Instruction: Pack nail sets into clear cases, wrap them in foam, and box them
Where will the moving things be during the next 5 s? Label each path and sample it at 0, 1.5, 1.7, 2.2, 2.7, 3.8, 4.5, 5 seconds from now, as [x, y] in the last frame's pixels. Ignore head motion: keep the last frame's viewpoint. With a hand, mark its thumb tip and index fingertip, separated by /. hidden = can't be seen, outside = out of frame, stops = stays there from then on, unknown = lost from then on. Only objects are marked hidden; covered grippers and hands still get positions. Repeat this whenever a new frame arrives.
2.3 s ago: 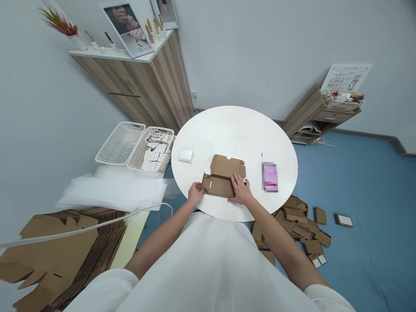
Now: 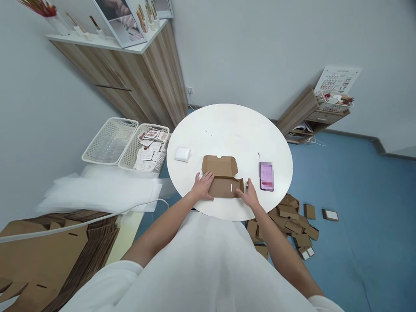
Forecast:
brown cardboard mailer box: [221, 177] [224, 175] [224, 175] [227, 175] [226, 173] [232, 172] stops
left hand: [213, 200]/[216, 176] [205, 188]/[202, 177] [205, 189]/[205, 181] [209, 189]/[209, 183] [211, 189]/[212, 183] [199, 177]/[194, 170] [222, 192]/[216, 176] [223, 191]/[215, 175]
right hand: [238, 189]/[249, 178] [234, 190]/[233, 189] [234, 191]/[233, 190] [234, 188]/[237, 184] [233, 198]/[240, 182] [251, 184]/[259, 182] [243, 187]/[242, 185] [239, 186]/[242, 186]

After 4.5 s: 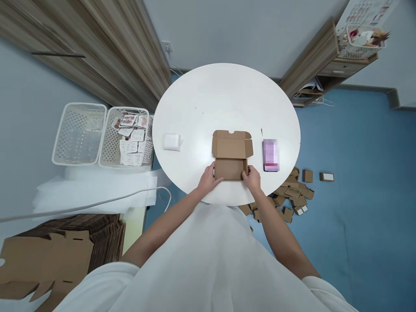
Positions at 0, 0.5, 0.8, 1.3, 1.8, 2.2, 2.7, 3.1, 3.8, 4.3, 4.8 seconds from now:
white foam-wrapped packet: [172, 141] [172, 141] [172, 141] [172, 141] [172, 141] [175, 144] [206, 155] [233, 166] [228, 167] stops
left hand: [223, 179]/[215, 162] [223, 179]/[213, 162] [223, 178]/[212, 162] [213, 174]/[207, 165] [166, 146]/[160, 142] [170, 149]/[170, 143] [200, 164]/[194, 152] [229, 173]/[227, 161] [228, 177]/[224, 164] [212, 156]/[209, 153] [213, 148]/[212, 147]
right hand: [245, 171]/[244, 169] [241, 171]/[244, 170] [240, 171]/[245, 166] [247, 172]/[255, 165] [179, 154]/[186, 146] [180, 148]/[182, 144] [212, 163]/[215, 155] [242, 172]/[243, 162] [237, 172]/[234, 168] [250, 162]/[249, 157] [250, 146]/[247, 147]

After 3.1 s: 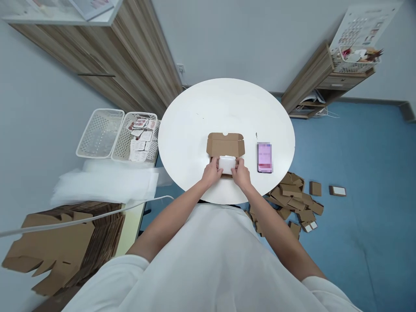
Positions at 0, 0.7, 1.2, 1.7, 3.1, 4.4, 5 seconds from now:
brown cardboard mailer box: [226, 152] [226, 152] [226, 152] [226, 156] [222, 165] [219, 170] [219, 169]
left hand: [222, 170]/[221, 159] [221, 174]/[219, 163] [206, 153]/[204, 151] [209, 147]/[209, 147] [203, 158]/[209, 155] [206, 168]/[207, 160] [206, 167]/[208, 163]
right hand: [234, 169]/[236, 161] [231, 171]/[228, 167] [242, 160]/[242, 157] [243, 147]/[241, 148] [242, 169]/[236, 158] [239, 170]/[236, 163] [234, 171]/[234, 169]

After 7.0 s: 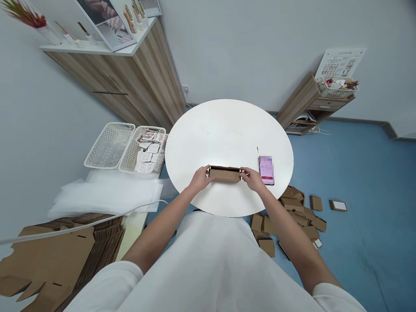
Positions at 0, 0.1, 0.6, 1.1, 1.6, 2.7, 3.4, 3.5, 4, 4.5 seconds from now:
brown cardboard mailer box: [224, 174] [225, 174] [225, 174] [225, 175] [225, 174] [224, 177] [229, 183] stops
left hand: [214, 178]/[212, 170] [214, 178]/[212, 167] [214, 178]/[212, 170] [214, 177]/[212, 169] [214, 179]/[212, 167] [213, 176]/[211, 172] [218, 185]/[213, 181] [219, 187]/[215, 183] [221, 192]/[216, 187] [216, 188]/[213, 183]
right hand: [242, 174]/[239, 169] [242, 174]/[240, 169] [241, 173]/[239, 168] [241, 174]/[239, 168] [241, 176]/[238, 170] [240, 176]/[239, 173] [243, 187]/[246, 179] [243, 188]/[245, 181] [241, 188]/[243, 189] [243, 189]/[245, 187]

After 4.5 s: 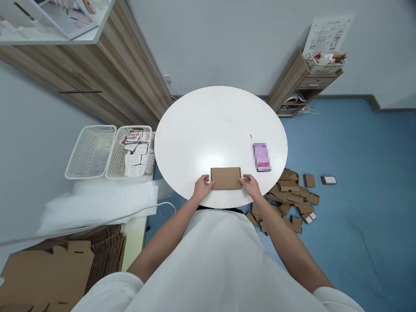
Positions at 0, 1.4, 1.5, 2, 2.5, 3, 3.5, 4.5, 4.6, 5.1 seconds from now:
brown cardboard mailer box: [226, 178] [342, 198] [353, 197] hidden hidden hidden hidden hidden hidden hidden
left hand: [213, 183]/[209, 177] [332, 195]/[324, 180] [341, 195]/[333, 179] [308, 190]/[304, 175] [228, 183]/[223, 174] [169, 190]/[169, 186] [142, 185]/[139, 181] [132, 166]/[131, 162] stops
right hand: [240, 180]/[242, 177] [348, 212]/[364, 211] [355, 214]/[374, 213] [332, 208]/[333, 199] [256, 181]/[252, 175] [187, 181]/[184, 178] [163, 175]/[158, 175] unknown

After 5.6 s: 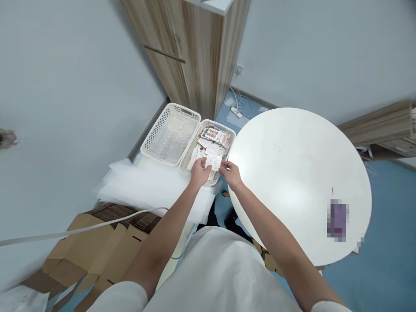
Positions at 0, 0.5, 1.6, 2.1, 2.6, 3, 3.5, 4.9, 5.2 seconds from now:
pink nail set card: [213, 162] [267, 192] [269, 197] [267, 195] [259, 192] [248, 171] [245, 165] stops
left hand: [210, 166]/[206, 159] [261, 197]/[253, 184] [265, 195]/[262, 189] [258, 205]/[261, 182] [251, 199]/[254, 179] [240, 178]/[243, 164] [238, 170]/[241, 159] [232, 192]/[228, 179] [196, 178]/[190, 169]
right hand: [220, 168]/[221, 162] [275, 196]/[272, 194] [273, 207]/[275, 186] [271, 207]/[273, 186] [266, 202]/[266, 183] [252, 182]/[253, 167] [249, 174]/[249, 161] [259, 174]/[261, 162] [225, 173]/[221, 164]

